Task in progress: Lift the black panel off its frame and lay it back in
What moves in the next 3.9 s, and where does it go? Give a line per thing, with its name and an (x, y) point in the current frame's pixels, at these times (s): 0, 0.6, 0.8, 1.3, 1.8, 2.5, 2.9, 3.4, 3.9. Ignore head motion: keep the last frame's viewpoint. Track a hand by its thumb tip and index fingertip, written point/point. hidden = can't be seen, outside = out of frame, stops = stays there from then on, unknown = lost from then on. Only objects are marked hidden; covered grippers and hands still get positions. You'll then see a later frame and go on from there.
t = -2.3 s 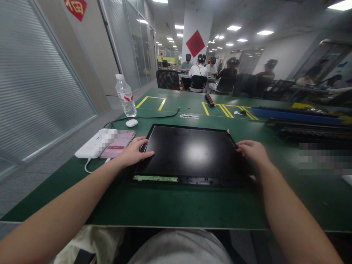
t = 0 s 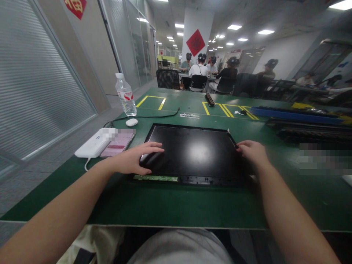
left hand: (150, 170)/(164, 152) (146, 149)/(149, 146) (145, 149)/(150, 146) (143, 150)/(151, 145) (143, 149)/(151, 144) (143, 149)/(148, 138) (144, 148)/(147, 146) (146, 140)/(148, 134) (147, 141)/(147, 132)

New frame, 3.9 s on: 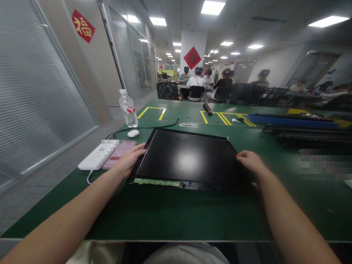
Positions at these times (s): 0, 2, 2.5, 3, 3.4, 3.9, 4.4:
black flat display panel: (190, 158) (192, 151) (197, 145) (231, 135) (243, 139) (257, 143) (258, 143)
left hand: (148, 152)/(148, 143) (154, 151)/(155, 135) (144, 140)/(150, 137) (149, 150)/(147, 141) (151, 151)/(151, 146) (154, 156)/(152, 151) (154, 158)/(154, 154)
right hand: (238, 158)/(236, 159) (236, 151)/(234, 151) (247, 148)/(246, 144) (268, 144)/(269, 139) unknown

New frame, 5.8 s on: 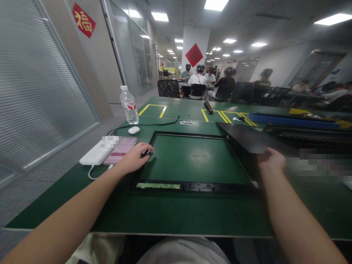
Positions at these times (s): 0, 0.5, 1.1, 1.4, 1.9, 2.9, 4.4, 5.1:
black flat display panel: (255, 139) (230, 134) (208, 142) (197, 142) (191, 142) (195, 147) (194, 152) (194, 153)
left hand: (151, 156)/(154, 153) (152, 145)/(151, 141) (148, 143)/(153, 139) (147, 143)/(151, 133) (145, 141)/(146, 128) (153, 153)/(150, 140) (155, 158)/(156, 142) (155, 158)/(157, 141)
right hand: (265, 150)/(271, 148) (259, 143)/(262, 141) (254, 144)/(256, 142) (242, 146)/(238, 146) (239, 149)/(233, 142) (238, 149)/(237, 141) unknown

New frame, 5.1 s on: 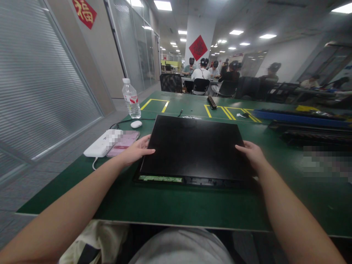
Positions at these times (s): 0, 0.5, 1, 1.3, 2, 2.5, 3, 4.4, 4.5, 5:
left hand: (158, 152)/(160, 135) (158, 152)/(161, 135) (158, 153)/(161, 135) (158, 152)/(161, 135) (158, 153)/(162, 135) (158, 154)/(162, 136) (158, 154)/(161, 136) (157, 151)/(158, 135) (157, 150)/(158, 134) (153, 144)/(153, 130)
right hand: (234, 147)/(237, 142) (234, 147)/(236, 143) (234, 147)/(236, 143) (234, 147)/(236, 143) (234, 147)/(236, 143) (236, 147)/(237, 142) (237, 147)/(238, 141) (240, 148)/(238, 141) (240, 148)/(238, 142) (242, 144)/(241, 138)

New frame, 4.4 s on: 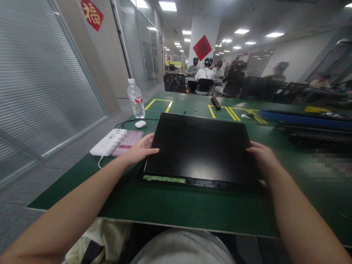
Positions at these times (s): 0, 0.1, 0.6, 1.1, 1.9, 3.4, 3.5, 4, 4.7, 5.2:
black flat display panel: (202, 147) (201, 148) (195, 145) (190, 144) (194, 148) stops
left hand: (161, 151)/(162, 135) (161, 150)/(162, 135) (157, 144)/(158, 130) (150, 138)/(154, 129) (160, 145)/(162, 135) (161, 147)/(161, 133) (161, 148)/(161, 133) (161, 148)/(162, 137) stops
right hand: (246, 150)/(243, 143) (245, 150)/(243, 143) (247, 146)/(246, 140) (250, 141)/(243, 139) (251, 141)/(246, 142) (247, 144)/(245, 145) (247, 144)/(245, 145) (245, 145)/(244, 146) (244, 146)/(243, 148) (242, 148)/(242, 149)

